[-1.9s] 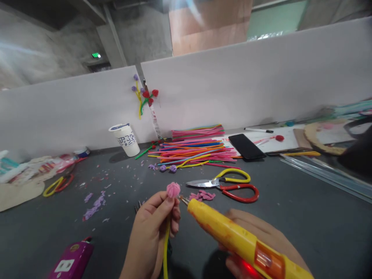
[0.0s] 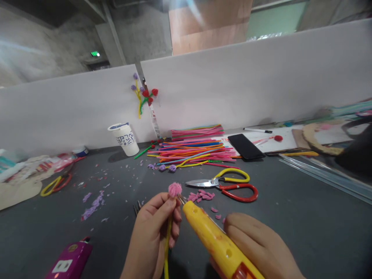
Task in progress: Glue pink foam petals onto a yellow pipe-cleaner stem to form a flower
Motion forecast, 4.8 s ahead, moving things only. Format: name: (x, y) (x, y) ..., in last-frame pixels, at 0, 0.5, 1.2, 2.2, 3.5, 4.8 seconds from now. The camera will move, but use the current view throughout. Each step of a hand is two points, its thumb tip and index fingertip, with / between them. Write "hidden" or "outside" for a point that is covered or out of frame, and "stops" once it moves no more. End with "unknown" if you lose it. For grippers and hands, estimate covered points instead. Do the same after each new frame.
pink foam flower on yellow pipe-cleaner stem: (174, 192) (170, 189) (171, 189) (186, 196) (204, 210) (206, 217)
yellow hot glue gun: (221, 248) (221, 240) (237, 232) (213, 251) stops
left hand: (178, 197)/(177, 209) (174, 194)/(174, 204) (172, 193)/(173, 203) (188, 202)/(191, 212) (201, 211)/(208, 231) (205, 222)/(207, 238)
right hand: (220, 238)/(235, 264) (220, 232)/(227, 246) (217, 232)/(226, 246) (217, 212)/(214, 218) (220, 214)/(221, 216) (218, 221)/(218, 223)

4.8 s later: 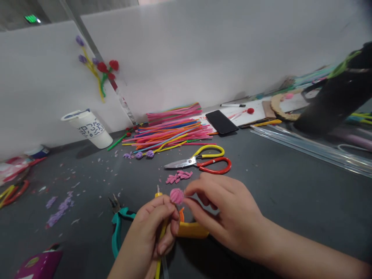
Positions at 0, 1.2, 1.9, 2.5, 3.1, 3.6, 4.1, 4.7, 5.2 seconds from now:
pink foam flower on yellow pipe-cleaner stem: (176, 198) (175, 197) (175, 200) (178, 207) (177, 211) (177, 217) (173, 216) (132, 175) (121, 171)
yellow hot glue gun: (182, 228) (182, 228) (182, 228) (182, 228) (182, 228) (182, 228) (182, 228) (182, 228) (157, 226)
left hand: (175, 204)/(177, 219) (179, 203)/(176, 215) (180, 204)/(182, 210) (185, 215)/(188, 213) (184, 219)/(188, 218) unknown
right hand: (186, 200)/(186, 202) (185, 203)/(182, 205) (192, 215)/(187, 216) (190, 219)/(185, 220) (192, 218)/(187, 224) (195, 229)/(188, 231) (192, 230)/(183, 227) (189, 171)/(192, 191) (155, 228)/(173, 237)

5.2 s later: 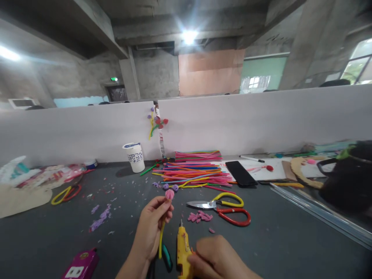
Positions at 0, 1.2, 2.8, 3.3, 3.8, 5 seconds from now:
pink foam flower on yellow pipe-cleaner stem: (169, 197) (205, 229) (205, 230) (205, 230) (206, 232) (180, 205)
yellow hot glue gun: (185, 254) (206, 261) (206, 261) (206, 261) (206, 261) (226, 238)
left hand: (173, 201)/(171, 203) (206, 229)/(203, 240) (205, 241)/(207, 246) (208, 236)/(206, 244) (207, 232)/(203, 239) (181, 207)/(180, 212)
right hand: (187, 253)/(199, 270) (216, 234)/(212, 233) (213, 235)/(211, 236) (216, 236)/(214, 238) (218, 238)/(215, 242) (213, 251)/(214, 264)

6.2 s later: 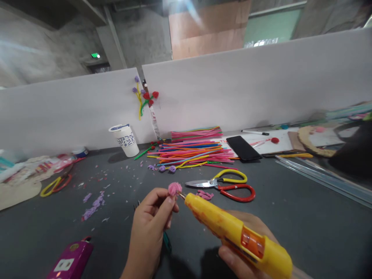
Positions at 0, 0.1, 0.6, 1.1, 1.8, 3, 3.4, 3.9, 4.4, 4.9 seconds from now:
pink foam flower on yellow pipe-cleaner stem: (174, 191) (174, 191) (174, 190) (160, 184) (187, 197) (193, 202) (190, 201) (192, 204) (202, 212) (204, 214)
yellow hot glue gun: (233, 231) (232, 231) (231, 231) (199, 233) (206, 243) stops
small pink foam petal: hidden hidden hidden hidden hidden (206, 210) (203, 217) (203, 213) (208, 220) (210, 212)
left hand: (176, 194)/(176, 199) (175, 194)/(176, 199) (177, 194)/(176, 199) (162, 188)/(163, 190) (188, 198)/(187, 209) (197, 207)/(198, 207) (195, 206)/(196, 206) (195, 207)/(197, 210) (201, 217)/(203, 224) (204, 217)/(204, 226)

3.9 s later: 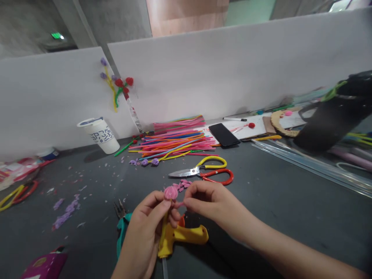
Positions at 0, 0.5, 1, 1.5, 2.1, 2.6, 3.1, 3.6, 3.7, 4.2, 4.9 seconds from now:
pink foam flower on yellow pipe-cleaner stem: (170, 195) (181, 202) (182, 204) (179, 203) (180, 203) (181, 205) (181, 206) (182, 210) stops
small pink foam petal: (180, 204) (186, 209) (187, 201) (183, 204) (184, 205) hidden hidden hidden hidden hidden hidden
left hand: (173, 198)/(175, 201) (180, 207)/(182, 214) (182, 207)/(183, 216) (182, 207)/(182, 213) (182, 209)/(182, 214) (182, 211)/(185, 213) (182, 212)/(183, 214) (184, 216)/(188, 216) (184, 217)/(187, 215) (185, 217)/(187, 219) (185, 218)/(186, 221)
right hand: (184, 205)/(188, 208) (189, 208)/(193, 214) (190, 198)/(191, 201) (188, 207)/(183, 208) (188, 210)/(183, 207) (190, 211)/(185, 210) (191, 216)/(186, 214) (195, 222)/(184, 220) (195, 223)/(183, 221) (192, 220)/(183, 214) (192, 220)/(184, 218)

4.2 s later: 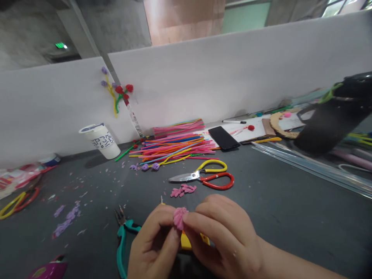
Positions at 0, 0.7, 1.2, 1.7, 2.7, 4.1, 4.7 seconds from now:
right hand: (191, 228)/(182, 222) (191, 228)/(184, 226) (194, 226)/(185, 224) (191, 227)/(183, 224) (193, 229)/(185, 226) (194, 229)/(186, 229) (198, 236)/(189, 236)

